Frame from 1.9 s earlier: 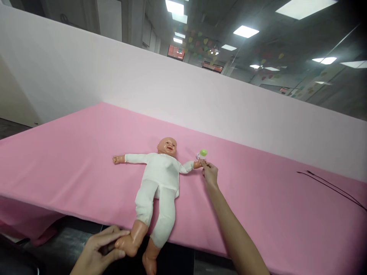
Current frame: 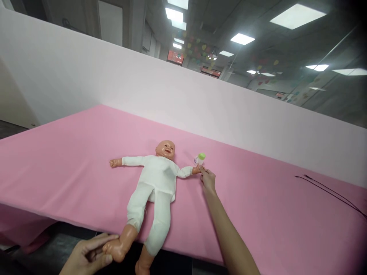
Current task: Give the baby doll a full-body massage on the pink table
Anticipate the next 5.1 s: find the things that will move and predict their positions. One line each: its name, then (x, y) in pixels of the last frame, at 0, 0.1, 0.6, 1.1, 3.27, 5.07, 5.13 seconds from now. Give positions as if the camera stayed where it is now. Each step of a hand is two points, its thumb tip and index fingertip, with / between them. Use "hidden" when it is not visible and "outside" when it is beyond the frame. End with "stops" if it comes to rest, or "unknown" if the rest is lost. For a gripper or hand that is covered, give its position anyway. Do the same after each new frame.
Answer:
left hand: (117, 250)/(122, 238) (123, 233)/(128, 223) (132, 206)/(135, 198) (125, 225)/(129, 215) (141, 147)/(136, 150) unknown
right hand: (199, 163)/(202, 172) (196, 160)/(198, 167) stops

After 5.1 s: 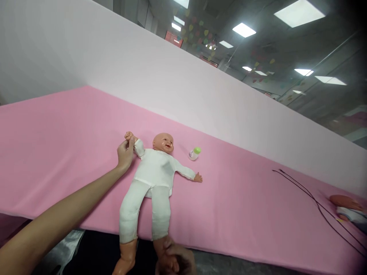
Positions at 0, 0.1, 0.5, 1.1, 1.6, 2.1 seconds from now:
right hand: outside/(166, 253) (172, 274)/(168, 240) (169, 188)/(166, 179) (178, 235)/(175, 212) (173, 244)/(172, 218) (176, 197)/(173, 184)

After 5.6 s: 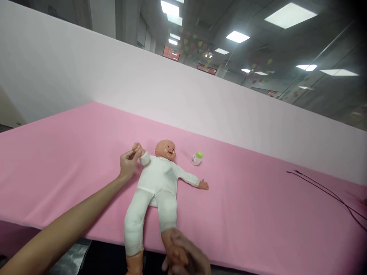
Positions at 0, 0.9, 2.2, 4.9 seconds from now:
left hand: (140, 151)/(136, 160) (147, 156)/(145, 161) (142, 149)/(140, 143) (157, 160)/(155, 159)
right hand: (172, 251)/(170, 228) (175, 237)/(173, 220) (205, 225)/(192, 219) (175, 163)/(178, 151)

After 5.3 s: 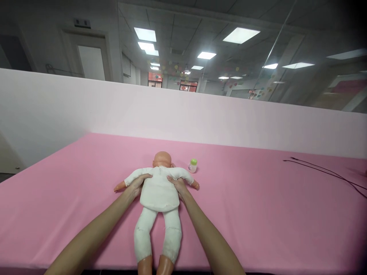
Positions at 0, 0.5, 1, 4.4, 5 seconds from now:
right hand: (168, 174)/(169, 166) (172, 180)/(173, 184) (163, 185)/(165, 176) (166, 184)/(165, 187) (164, 187)/(165, 195)

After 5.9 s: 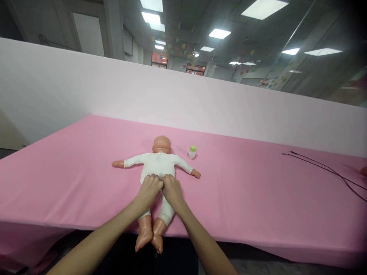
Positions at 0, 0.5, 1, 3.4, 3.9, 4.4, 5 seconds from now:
right hand: (164, 183)/(160, 187) (165, 158)/(164, 159) (165, 162)/(163, 162) (163, 182)/(158, 185) (163, 159)/(163, 158) (164, 161)/(164, 163) (166, 167)/(163, 172)

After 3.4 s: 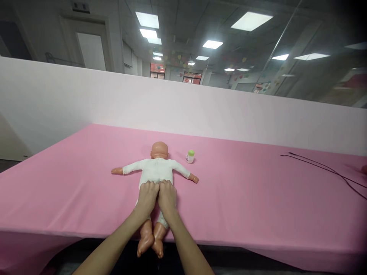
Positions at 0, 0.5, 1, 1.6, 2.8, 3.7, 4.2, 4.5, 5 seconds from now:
right hand: (163, 187)/(158, 190) (162, 164)/(162, 163) (163, 166)/(163, 168) (165, 172)/(162, 177) (165, 185)/(161, 189) (165, 164)/(164, 165) (164, 169)/(163, 172) (164, 168)/(161, 172) (162, 177)/(161, 179)

